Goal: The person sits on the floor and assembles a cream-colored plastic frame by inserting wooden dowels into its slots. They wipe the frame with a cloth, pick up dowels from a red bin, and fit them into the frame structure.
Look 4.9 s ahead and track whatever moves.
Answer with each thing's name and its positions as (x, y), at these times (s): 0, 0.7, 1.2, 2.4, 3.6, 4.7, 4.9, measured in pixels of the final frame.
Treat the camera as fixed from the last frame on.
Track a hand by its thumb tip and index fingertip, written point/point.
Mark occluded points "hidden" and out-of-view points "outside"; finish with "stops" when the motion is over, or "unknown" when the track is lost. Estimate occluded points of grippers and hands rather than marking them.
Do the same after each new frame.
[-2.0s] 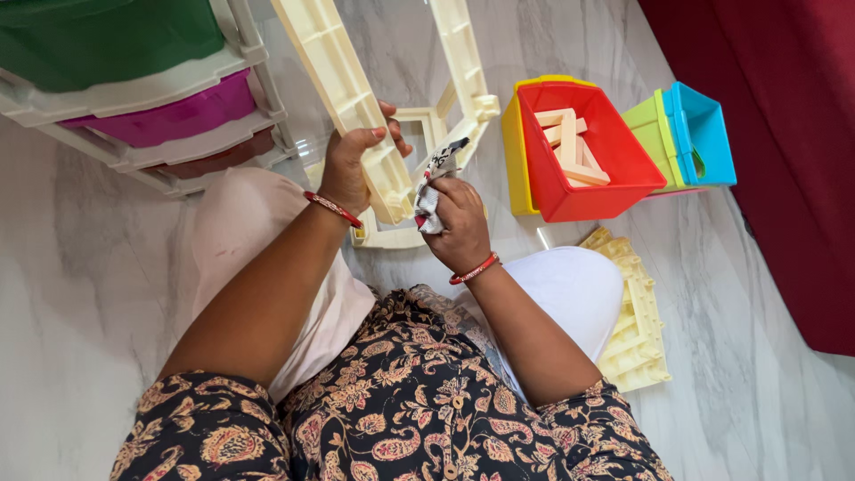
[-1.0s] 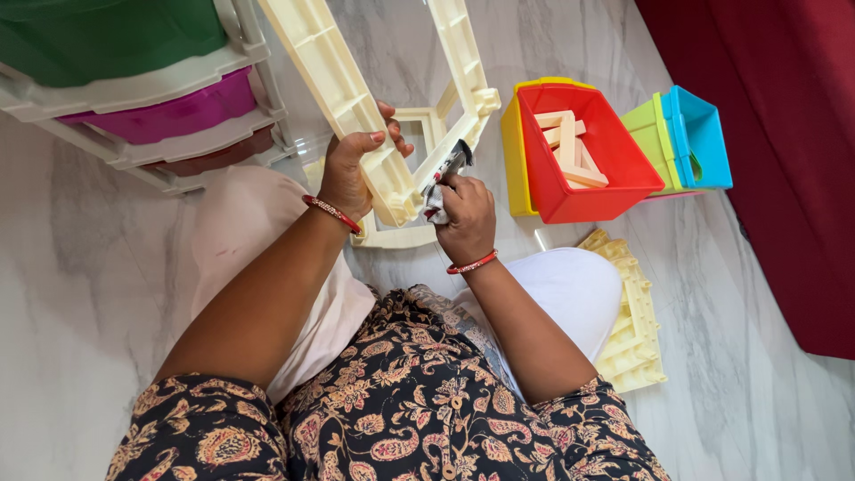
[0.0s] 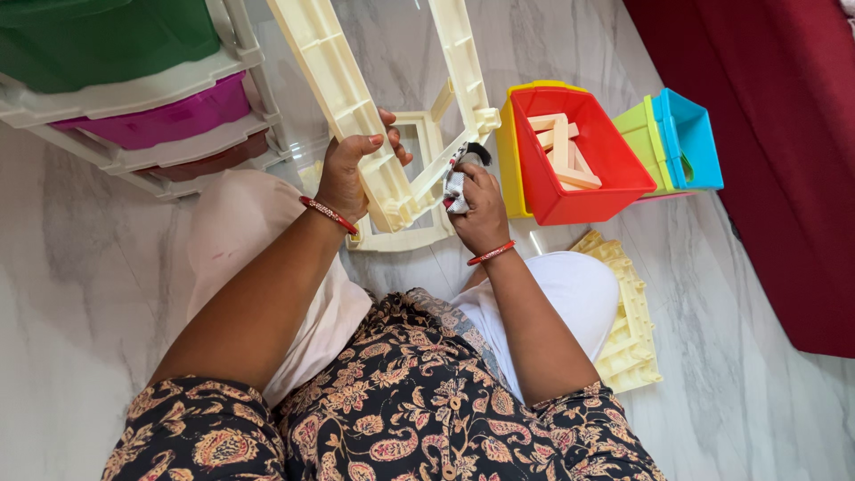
cream rectangular plastic frame: (397, 80) (403, 92) (399, 92) (505, 115) (445, 181) (441, 204) (438, 202)
black, white and red patterned cloth: (462, 178) (456, 196) (479, 178) (562, 168) (557, 155) (457, 188) (480, 183)
left hand: (373, 139)/(388, 120) (381, 145)/(395, 131) (377, 145)/(392, 130) (416, 179)/(412, 130) (369, 144)/(401, 118) (432, 187)/(440, 157) (419, 175)/(435, 148)
right hand: (451, 201)/(450, 180) (451, 207)/(451, 195) (468, 204)/(474, 174) (582, 152)/(590, 142) (554, 162)/(572, 149) (443, 215)/(433, 192) (472, 203)/(465, 176)

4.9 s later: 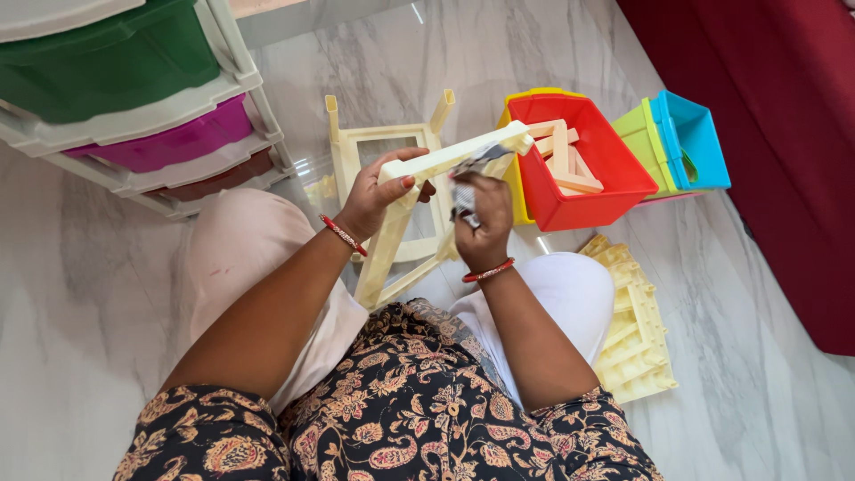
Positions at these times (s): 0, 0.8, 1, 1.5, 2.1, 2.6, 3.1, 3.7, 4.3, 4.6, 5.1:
cream rectangular plastic frame: (430, 207) (426, 205) (425, 203) (426, 210) (434, 210) (433, 212) (434, 214) (432, 205) (414, 153) (440, 153) (452, 150)
black, white and red patterned cloth: (470, 187) (477, 178) (488, 173) (477, 173) (496, 169) (514, 166) (525, 160) (525, 168) (654, 270) (614, 325) (627, 316)
left hand: (409, 181)/(425, 154) (407, 180)/(420, 153) (400, 175)/(417, 148) (413, 192)/(430, 161) (403, 181)/(426, 153) (399, 176)/(423, 154) (403, 186)/(429, 159) (392, 171)/(415, 144) (368, 150)/(366, 110) (379, 152)/(377, 116) (387, 149)/(385, 108)
right hand: (464, 207)/(455, 181) (471, 196)/(471, 169) (482, 190)/(490, 154) (473, 190)/(474, 159) (494, 178)/(500, 152) (521, 173)/(517, 155) (508, 173)/(518, 146) (525, 166)/(531, 156) (643, 262)/(658, 262) (595, 319)/(602, 327) (624, 289)/(636, 291)

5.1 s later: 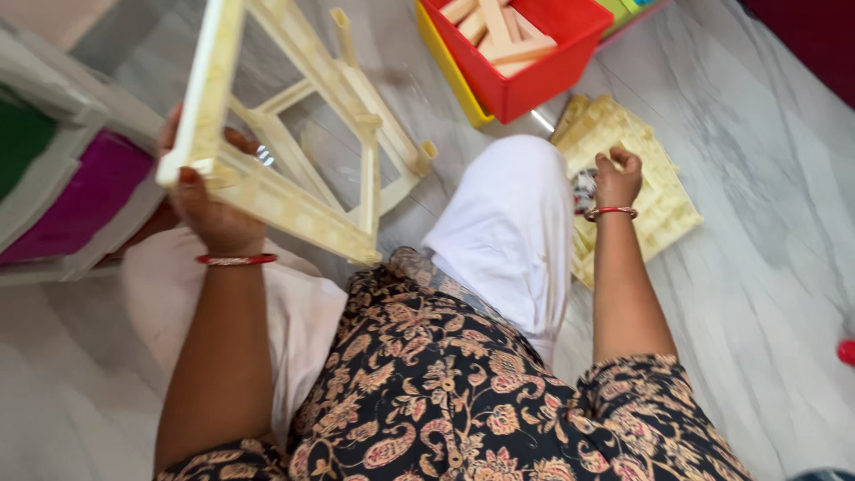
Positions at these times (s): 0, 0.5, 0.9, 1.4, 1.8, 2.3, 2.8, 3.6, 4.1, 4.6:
cream rectangular plastic frame: (287, 118) (259, 123) (314, 48) (381, 88) (284, 76) (286, 72) (307, 49) (349, 38) (337, 58) (362, 99)
black, white and red patterned cloth: (585, 191) (585, 191) (585, 191) (585, 191) (595, 184) (589, 187) (594, 139) (289, 159) (282, 191) (340, 112)
left hand: (188, 170)/(181, 108) (178, 169)/(165, 117) (156, 146)/(178, 107) (247, 174)/(259, 144) (238, 186)/(224, 153) (245, 196)/(237, 151) (223, 144)/(258, 125) (255, 130)/(302, 149) (238, 146)/(291, 158) (319, 188)/(313, 172)
right hand: (598, 149)/(613, 144) (362, 254)/(347, 185) (393, 213)/(383, 154) (518, 183)/(501, 129) (545, 177)/(580, 160) (538, 216)/(566, 194) (612, 143)/(628, 141) (301, 202)/(294, 180) (293, 214)/(277, 212) (334, 135)/(338, 115)

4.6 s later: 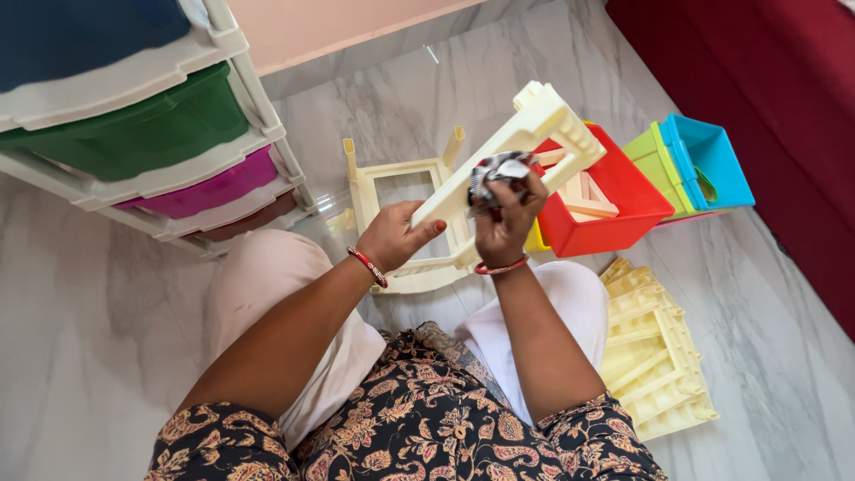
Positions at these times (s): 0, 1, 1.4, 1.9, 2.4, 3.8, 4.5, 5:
cream rectangular plastic frame: (501, 180) (492, 190) (489, 176) (430, 109) (397, 103) (394, 117) (434, 137) (416, 153)
black, white and red patterned cloth: (501, 178) (590, 163) (597, 177) (504, 185) (422, 224) (638, 220) hidden hidden
left hand: (445, 225)/(434, 216) (428, 223)/(421, 223) (395, 206)/(401, 217) (332, 169)/(343, 195) (312, 165)/(351, 156) (333, 164)/(347, 180) (360, 173)/(372, 198) (346, 160)/(360, 178)
right hand: (475, 194)/(489, 181) (585, 164)/(608, 148) (604, 169)/(618, 156) (507, 184)/(523, 171) (426, 235)/(431, 213) (645, 228)/(662, 217) (561, 226)/(574, 204) (490, 226)/(506, 208)

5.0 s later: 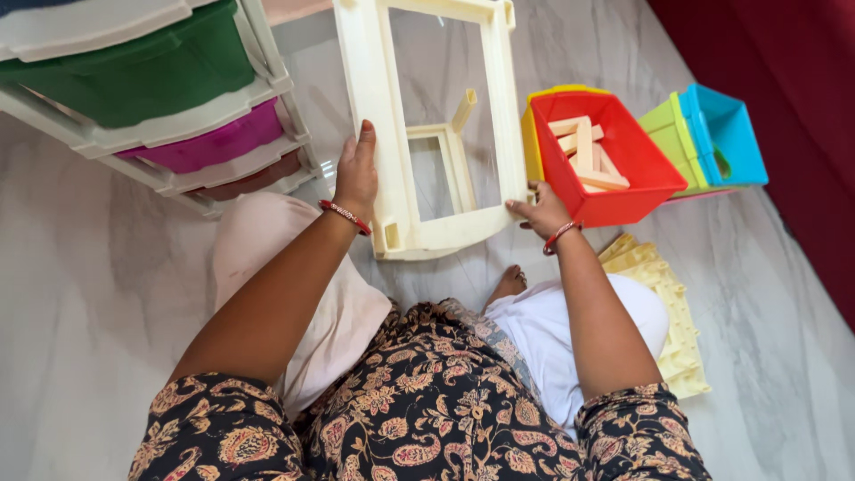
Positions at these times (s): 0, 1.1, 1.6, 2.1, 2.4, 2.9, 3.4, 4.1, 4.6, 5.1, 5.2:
cream rectangular plastic frame: (438, 120) (449, 148) (436, 161) (432, 173) (431, 170) (431, 175) (432, 178) (430, 182) (429, 181) (436, 226) (438, 223)
cream plastic frame with upright legs: (421, 190) (421, 190) (421, 190) (421, 190) (421, 190) (421, 190) (421, 190) (421, 190) (421, 190) (426, 237) (427, 234)
left hand: (368, 125)/(379, 144) (414, 156)/(381, 165) (406, 183)/(357, 169) (405, 231)/(361, 194) (403, 245)/(370, 198) (381, 263)/(395, 256) (379, 264)/(387, 244) (378, 262)/(381, 245) (394, 266)/(380, 236) (387, 258)/(356, 228) (396, 237)/(365, 197)
right hand: (508, 202)/(525, 184) (524, 205)/(543, 196) (510, 208)/(533, 194) (497, 228)/(518, 211) (495, 232)/(514, 213) (494, 235)/(516, 212) (497, 237)/(517, 227) (498, 241)/(516, 230) (490, 246)/(513, 223) (498, 265)/(517, 256) (496, 243)/(513, 217)

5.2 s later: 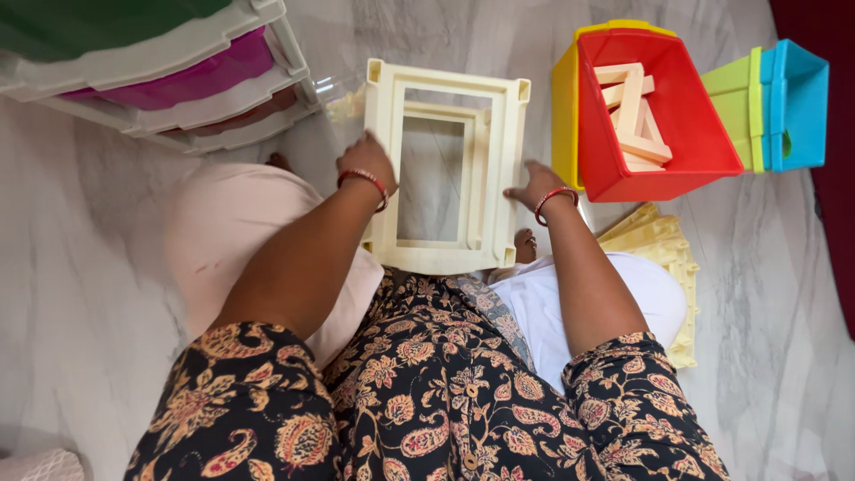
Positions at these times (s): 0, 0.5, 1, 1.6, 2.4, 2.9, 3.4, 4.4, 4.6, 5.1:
cream rectangular plastic frame: (444, 168) (445, 172) (445, 181) (445, 169) (439, 166) (439, 164) (439, 164) (424, 87) (424, 85) (426, 78)
cream plastic frame with upright legs: (432, 182) (431, 183) (430, 188) (433, 182) (427, 181) (427, 178) (428, 180) (413, 111) (415, 108) (419, 103)
left hand: (396, 183)/(361, 132) (392, 144)/(381, 99) (391, 155)/(381, 106) (390, 186)/(379, 139) (382, 194)/(379, 154) (370, 207)/(370, 174) (381, 221)/(370, 182) (398, 167)/(350, 113) (409, 164)/(386, 94) (457, 200)/(452, 152)
right hand: (506, 195)/(528, 165) (489, 160)/(513, 115) (490, 172)/(512, 122) (503, 198)/(512, 157) (490, 217)/(514, 161) (491, 227)/(522, 179) (482, 225)/(523, 178) (496, 136)/(504, 100) (483, 147)/(495, 106) (508, 153)/(527, 119)

